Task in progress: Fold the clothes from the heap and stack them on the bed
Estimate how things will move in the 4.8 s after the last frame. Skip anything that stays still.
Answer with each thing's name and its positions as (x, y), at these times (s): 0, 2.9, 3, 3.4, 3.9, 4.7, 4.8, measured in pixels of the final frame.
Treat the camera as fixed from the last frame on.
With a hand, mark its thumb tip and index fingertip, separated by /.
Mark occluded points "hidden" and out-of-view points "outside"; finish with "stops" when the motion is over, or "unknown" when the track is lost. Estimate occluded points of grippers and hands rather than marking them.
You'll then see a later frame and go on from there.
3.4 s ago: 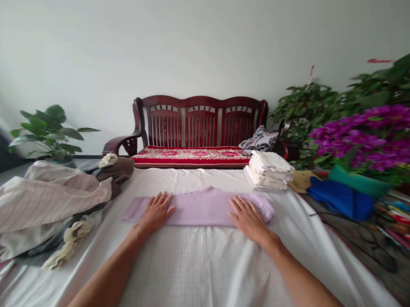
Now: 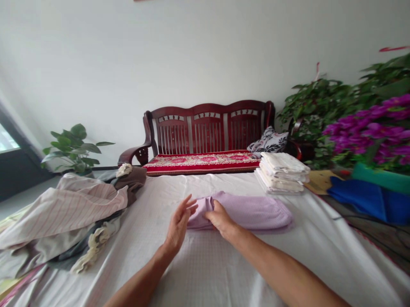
lilac garment: (240, 212) (247, 213) (246, 211) (206, 210) (206, 210) stops
left hand: (190, 207)/(192, 196) (217, 205)/(217, 206) (214, 201)/(213, 203) (178, 203)/(175, 199) (174, 228)/(176, 213) (175, 222)/(180, 210) (175, 221)/(177, 209)

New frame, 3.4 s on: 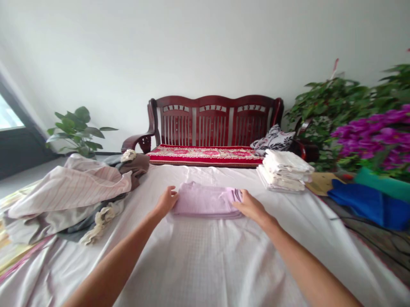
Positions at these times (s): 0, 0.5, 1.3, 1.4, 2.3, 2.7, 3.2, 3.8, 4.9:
left hand: (181, 192)/(178, 188) (176, 215)/(178, 201) (177, 210)/(182, 199) (176, 208)/(179, 198) (171, 212)/(180, 211) (170, 213)/(179, 211) (171, 213)/(179, 212) (168, 208)/(181, 201) (187, 198)/(186, 188)
right hand: (236, 200)/(239, 190) (210, 214)/(208, 210) (213, 199)/(210, 204) (213, 200)/(210, 205) (232, 208)/(222, 209) (236, 207)/(227, 210) (234, 208)/(228, 211) (248, 199)/(235, 194) (233, 198)/(233, 187)

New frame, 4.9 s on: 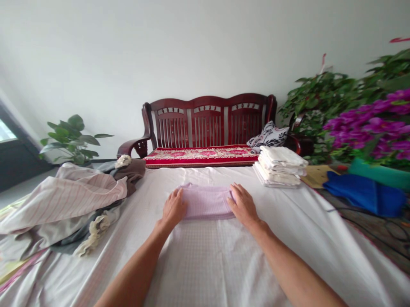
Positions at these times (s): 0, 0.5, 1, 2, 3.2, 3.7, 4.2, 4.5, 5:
lilac garment: (207, 202) (204, 202) (212, 200) (217, 194) (206, 198) (215, 191) (218, 192) (218, 193) (219, 197)
left hand: (184, 200)/(183, 190) (183, 199)/(179, 200) (202, 187)/(201, 185) (215, 194)/(219, 187) (182, 199)/(186, 195) (222, 202)/(220, 189) (221, 217)/(224, 198) (224, 220)/(228, 202) (212, 197)/(215, 186)
right hand: (230, 196)/(229, 186) (208, 214)/(207, 200) (212, 205)/(207, 198) (226, 197)/(224, 183) (205, 224)/(201, 206) (226, 184)/(216, 189) unknown

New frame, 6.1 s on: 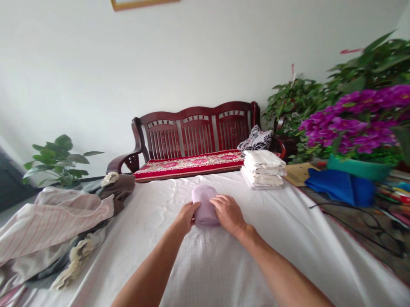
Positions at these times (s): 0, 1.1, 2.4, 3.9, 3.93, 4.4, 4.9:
lilac garment: (206, 206) (211, 205) (217, 204) (214, 202) (214, 202) (212, 202) (210, 205)
left hand: (201, 202)/(201, 203) (197, 205)/(189, 199) (218, 213)/(216, 199) (220, 211)/(221, 213) (221, 212)/(222, 213) (225, 224)/(224, 205) unknown
right hand: (215, 206)/(209, 199) (225, 199)/(222, 194) (229, 201)/(227, 196) (231, 217)/(222, 201) (232, 216)/(222, 201) (232, 207)/(226, 197) (222, 190)/(223, 185)

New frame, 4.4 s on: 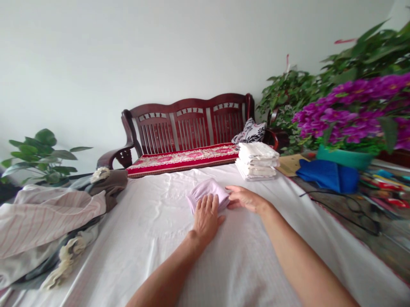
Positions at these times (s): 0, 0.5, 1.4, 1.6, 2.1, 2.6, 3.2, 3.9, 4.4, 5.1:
lilac garment: (208, 194) (205, 197) (202, 201) (201, 201) (204, 202) (201, 203) (212, 178) (220, 170) stops
right hand: (227, 198)/(221, 189) (217, 182)/(218, 177) (217, 193)/(216, 183) (214, 192)/(212, 181) (211, 198)/(212, 190) (213, 194)/(221, 201) (217, 172)/(217, 167) (230, 167)/(224, 162) (235, 174)/(228, 174) (228, 184)/(228, 173)

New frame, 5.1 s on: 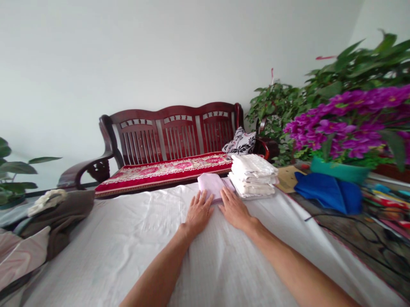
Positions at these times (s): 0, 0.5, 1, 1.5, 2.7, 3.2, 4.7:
pink striped garment: (19, 256) (19, 256) (19, 256) (19, 256) outside outside outside
left hand: (212, 208)/(214, 195) (206, 219)/(204, 203) (178, 268)/(178, 240) (112, 260)/(112, 234) (5, 260)/(23, 252) outside/(122, 288) outside
right hand: (221, 205)/(221, 190) (223, 204)/(221, 190) (212, 215)/(210, 203) (204, 231)/(201, 222) (204, 233)/(199, 224) stops

